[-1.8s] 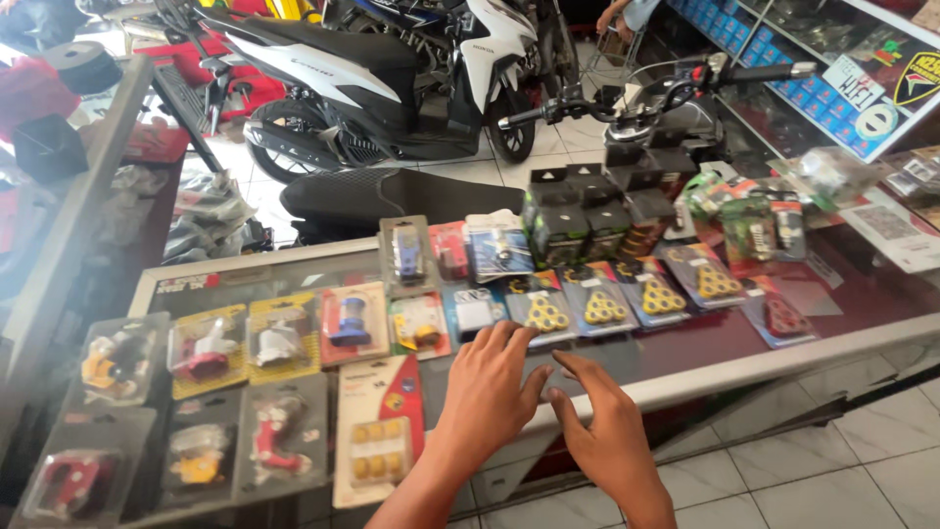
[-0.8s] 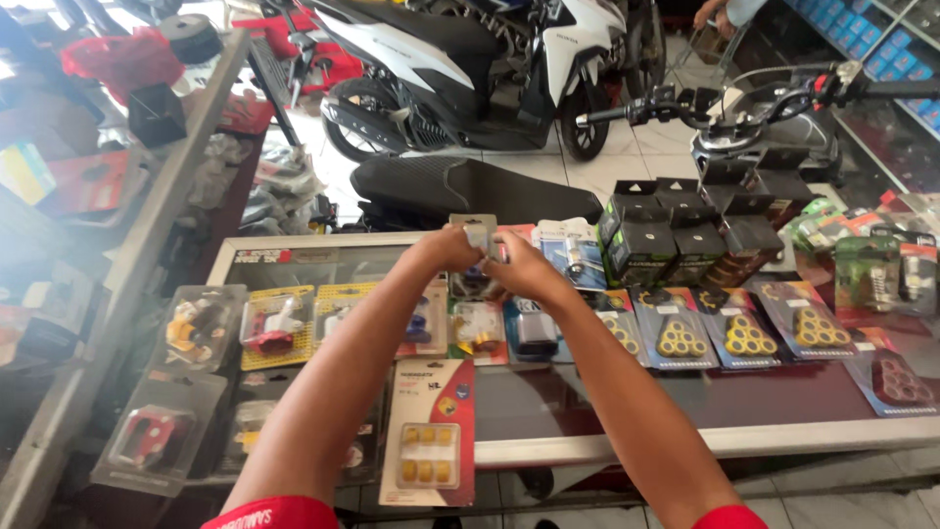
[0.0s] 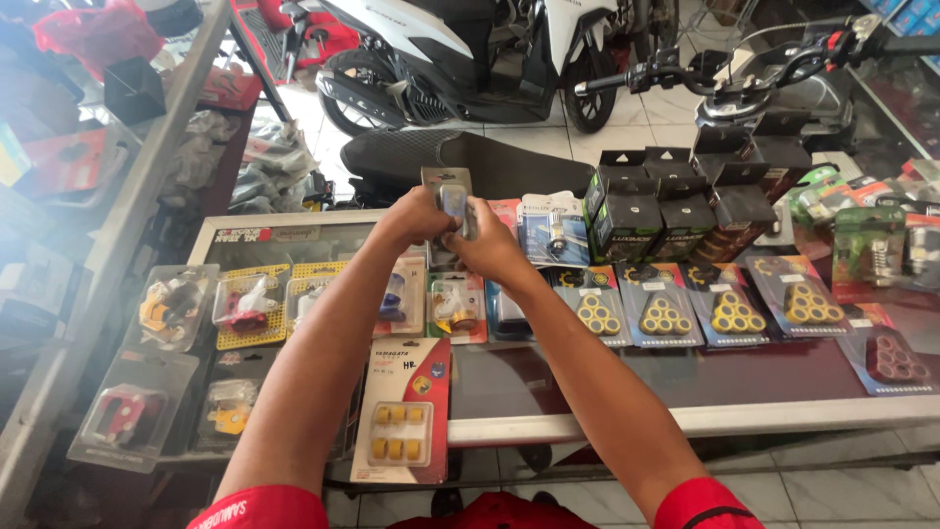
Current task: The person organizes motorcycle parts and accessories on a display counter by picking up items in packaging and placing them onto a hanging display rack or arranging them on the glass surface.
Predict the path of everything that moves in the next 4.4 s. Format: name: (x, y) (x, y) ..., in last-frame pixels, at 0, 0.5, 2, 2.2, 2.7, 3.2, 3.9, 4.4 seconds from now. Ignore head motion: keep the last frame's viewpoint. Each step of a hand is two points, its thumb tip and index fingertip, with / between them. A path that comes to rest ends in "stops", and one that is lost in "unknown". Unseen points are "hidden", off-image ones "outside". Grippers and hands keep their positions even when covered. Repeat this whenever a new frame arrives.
grey blister pack with blue part: (451, 209) (460, 172) outside outside outside outside hidden hidden
left hand: (457, 222)/(441, 221) (473, 170)/(453, 151) outside outside outside outside unknown
right hand: (444, 240)/(458, 203) (470, 214)/(482, 155) outside outside outside outside unknown

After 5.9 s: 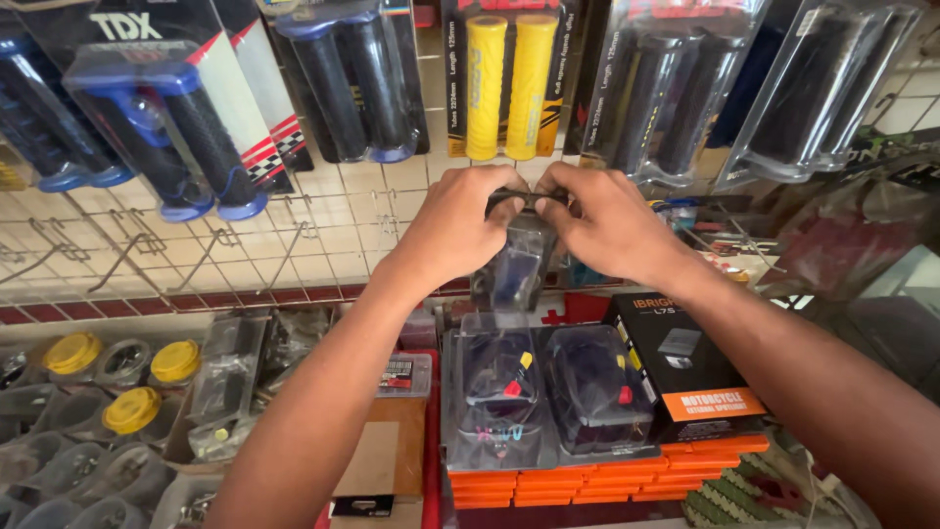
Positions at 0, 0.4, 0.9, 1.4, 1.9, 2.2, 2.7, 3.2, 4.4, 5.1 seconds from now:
left hand: (516, 203)/(516, 196) (530, 200)/(530, 190) (517, 209)/(525, 203) (503, 225)/(507, 208) (507, 200)/(511, 197) (511, 199)/(512, 200) (515, 205)/(517, 204) (507, 207)/(509, 203) (513, 284)/(512, 262) (439, 459)/(414, 422)
right hand: (540, 206)/(543, 200) (555, 193)/(555, 190) (551, 207)/(558, 202) (552, 235)/(547, 219) (567, 269)/(538, 247) (558, 277)/(529, 242) (551, 272)/(521, 238) (551, 273)/(511, 227) (588, 305)/(554, 275) (524, 455)/(468, 403)

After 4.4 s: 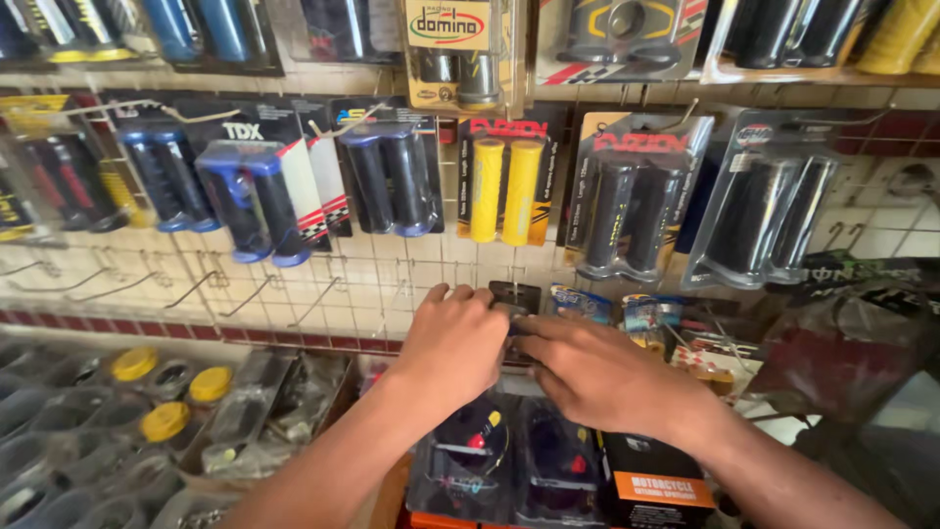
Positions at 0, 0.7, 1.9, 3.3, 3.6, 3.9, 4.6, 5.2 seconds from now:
left hand: (487, 350)/(489, 331) (381, 481)/(367, 442) outside unknown
right hand: (544, 374)/(519, 345) (447, 485)/(408, 430) outside unknown

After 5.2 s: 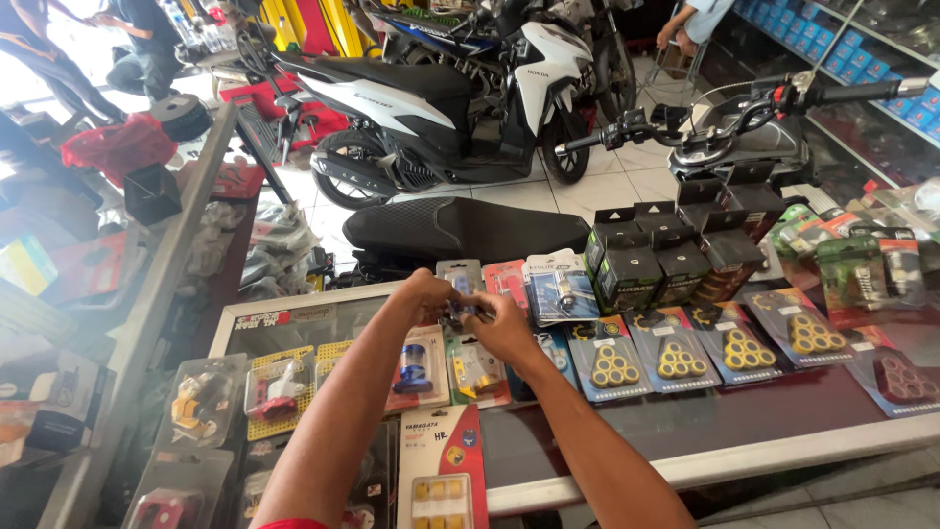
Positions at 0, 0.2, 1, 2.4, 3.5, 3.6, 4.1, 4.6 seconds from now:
grey blister pack with blue part: (461, 294) (457, 287) (488, 267) outside hidden hidden hidden hidden
left hand: (462, 297)/(450, 302) (466, 296)/(455, 301) (492, 276)/(474, 259) outside unknown
right hand: (463, 319)/(458, 302) (460, 319)/(455, 300) (531, 286)/(536, 263) outside unknown

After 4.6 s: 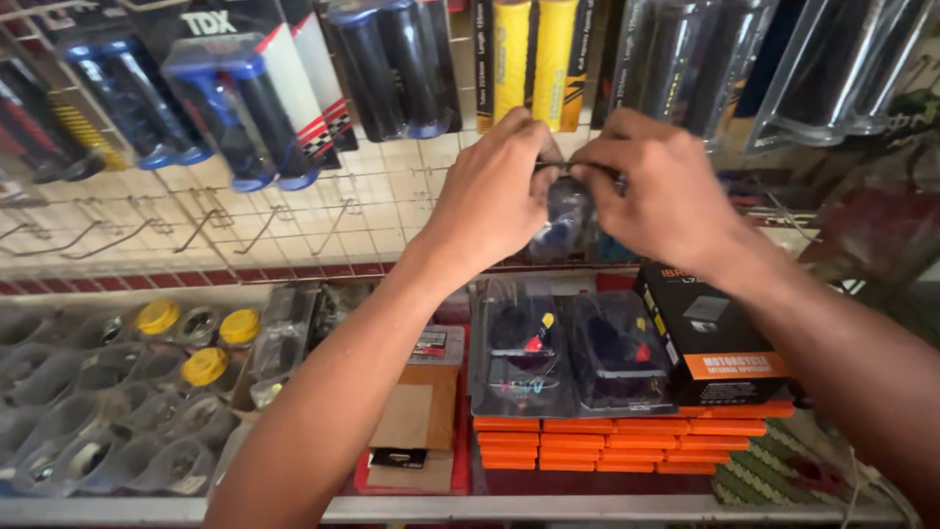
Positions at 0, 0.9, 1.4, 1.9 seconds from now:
grey blister pack with blue part: (561, 213) (548, 224) (543, 229) (545, 236)
left hand: (549, 177)/(547, 165) (529, 203)/(529, 185) (537, 194)/(548, 181) (533, 195)/(544, 179)
right hand: (589, 169)/(579, 165) (582, 195)/(571, 183) (595, 226)/(586, 224) (589, 260)/(563, 248)

